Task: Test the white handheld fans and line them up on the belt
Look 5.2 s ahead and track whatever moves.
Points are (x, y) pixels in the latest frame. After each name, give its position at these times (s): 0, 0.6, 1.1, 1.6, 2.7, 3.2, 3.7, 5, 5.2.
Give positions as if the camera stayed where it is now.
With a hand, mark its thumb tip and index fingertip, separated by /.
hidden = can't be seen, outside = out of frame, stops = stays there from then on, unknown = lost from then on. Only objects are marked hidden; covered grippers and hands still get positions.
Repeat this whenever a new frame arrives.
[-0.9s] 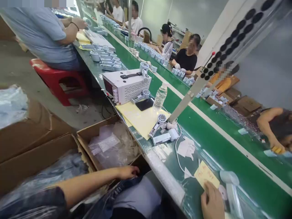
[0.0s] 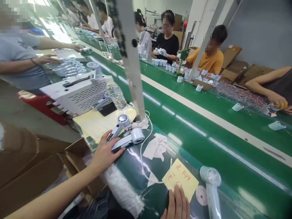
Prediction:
white handheld fan: (119, 127) (119, 127) (119, 127) (115, 144) (107, 127) (127, 148) (121, 151) (95, 163) (9, 132)
white handheld fan: (130, 139) (130, 139) (130, 139) (141, 155) (117, 124) (141, 145) (136, 147) (114, 158) (31, 118)
white charging cable: (141, 152) (141, 152) (141, 152) (141, 152) (136, 182) (101, 137) hidden hidden (32, 207)
left hand: (122, 146)/(121, 140) (123, 146)/(121, 140) (114, 158)/(118, 147) (110, 146)/(116, 147) (86, 129)/(113, 130) (103, 143)/(134, 152) (91, 153)/(130, 157) (56, 167)/(111, 165) outside/(31, 142)
right hand: (170, 204)/(170, 189) (170, 207)/(169, 191) (156, 193)/(156, 183) (135, 169)/(137, 159) (164, 173)/(167, 169) (122, 188)/(123, 197) (121, 190)/(124, 201) (126, 199)/(122, 210) (143, 202)/(144, 213)

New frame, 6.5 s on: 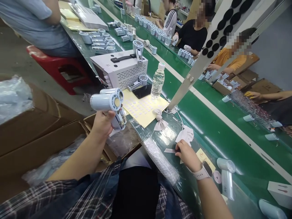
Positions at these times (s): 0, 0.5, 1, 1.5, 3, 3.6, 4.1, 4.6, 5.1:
white handheld fan: (109, 107) (92, 104) (59, 108) (191, 151) (193, 155) (188, 151) (185, 150) (173, 150) (174, 151)
white handheld fan: (119, 106) (104, 103) (79, 104) (206, 141) (206, 169) (204, 170) (204, 168) (185, 150) (185, 151)
white wiping cloth: (186, 134) (186, 134) (186, 134) (186, 134) (186, 134) (186, 134) (186, 134) (186, 134) (201, 136)
small grey strip: (170, 150) (173, 126) hidden hidden hidden hidden hidden hidden hidden
left hand: (111, 113)/(116, 109) (90, 109)/(100, 106) (55, 112)/(77, 110) (180, 161)/(186, 143) (195, 172)/(191, 159) (192, 161)/(187, 156) (189, 159)/(185, 153) (170, 142)/(174, 151) (172, 149)/(174, 156)
right hand: (178, 154)/(176, 152) (171, 125)/(173, 127) (162, 112)/(164, 113) (183, 163)/(187, 147) (200, 176)/(197, 168) (202, 174)/(197, 168) (200, 171)/(195, 163) (183, 154)/(183, 143) (204, 140)/(201, 139)

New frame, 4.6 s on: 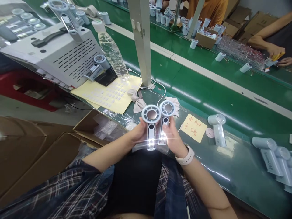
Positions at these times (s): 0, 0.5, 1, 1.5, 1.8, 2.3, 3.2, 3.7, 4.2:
white handheld fan: (151, 124) (153, 125) (153, 149) (154, 131) (155, 128) (157, 125) (170, 123) (164, 119) (162, 117)
white handheld fan: (166, 119) (165, 121) (162, 155) (167, 140) (166, 137) (167, 133) (190, 133) (187, 131) (189, 131)
white wiping cloth: (174, 105) (182, 100) (170, 139) (189, 104) (180, 123) (179, 121) (176, 124) (173, 126) (173, 126)
left hand: (141, 117)/(156, 125) (145, 123)/(158, 130) (167, 131)/(178, 146) (146, 119)/(154, 141) (150, 115)/(158, 137) (152, 113)/(159, 134) (169, 123)/(178, 119) (165, 117)/(170, 120) (160, 118)/(166, 115)
right hand: (162, 124)/(163, 114) (187, 103)/(183, 103) (173, 142)/(163, 125) (192, 106)/(184, 108) (188, 133)/(174, 127) (181, 115)/(174, 112) (193, 149)/(182, 129) (190, 140)/(179, 132) (195, 129)/(181, 132)

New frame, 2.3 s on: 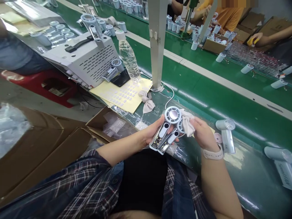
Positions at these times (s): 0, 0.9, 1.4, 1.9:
white handheld fan: (166, 125) (179, 123) (174, 119) (172, 117)
white handheld fan: (175, 134) (198, 135) (195, 133) (197, 133)
white wiping cloth: (188, 123) (184, 125) (182, 127) (182, 127)
left hand: (162, 114)/(167, 134) (179, 123)/(187, 121) (175, 118)/(179, 121) (170, 118)/(175, 116)
right hand: (189, 117)/(182, 115) (201, 150)/(190, 131) (198, 142)/(187, 134) (203, 131)/(189, 134)

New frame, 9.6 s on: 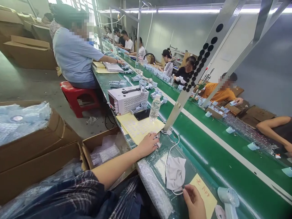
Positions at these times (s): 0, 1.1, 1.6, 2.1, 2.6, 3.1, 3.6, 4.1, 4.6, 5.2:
white handheld fan: (143, 86) (143, 85) (140, 83) (138, 84) (137, 85) (137, 87) stops
white charging cable: (167, 164) (167, 163) (167, 163) (168, 161) (168, 160) (167, 160) (167, 160) (170, 152) (171, 151) (171, 150)
white wiping cloth: (175, 173) (175, 173) (175, 173) (175, 173) (175, 173) (175, 173) (175, 173) (175, 180) (175, 178) (176, 176)
pale fabric bow: (156, 140) (147, 131) stops
left hand: (156, 146)/(158, 143) (144, 96)/(145, 90) (143, 93)/(145, 90) (144, 93)/(143, 91) (150, 89)/(145, 87) (168, 89)/(163, 85) (178, 109)/(180, 106) (181, 176)/(184, 178) (179, 167)/(181, 169) (182, 166)/(182, 168)

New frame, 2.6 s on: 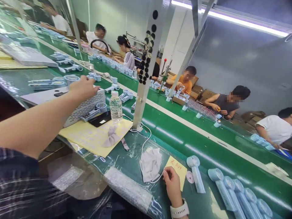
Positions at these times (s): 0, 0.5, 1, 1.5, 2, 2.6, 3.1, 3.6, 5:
white charging cable: (142, 155) (141, 156) (141, 156) (143, 147) (143, 146) (144, 145) (144, 145) (140, 166) (141, 166)
white wiping cloth: (151, 164) (151, 164) (151, 164) (152, 170) (151, 169) (152, 167) (152, 166) (140, 141) (138, 143)
left hand: (101, 84)/(94, 82) (121, 83)/(116, 78) (134, 103)/(137, 100) (156, 164)/(159, 164) (153, 157)/(156, 158) (156, 155)/(157, 157) (154, 159)/(157, 161) (134, 143)/(140, 137) (141, 143)/(143, 141)
right hand: (163, 169)/(163, 173) (163, 170)/(162, 174) (162, 170)/(162, 175) (163, 172)/(162, 175) (162, 173)/(160, 176) (162, 170)/(162, 175) (162, 165)/(162, 164) (162, 168)/(161, 167) (163, 168)/(164, 167)

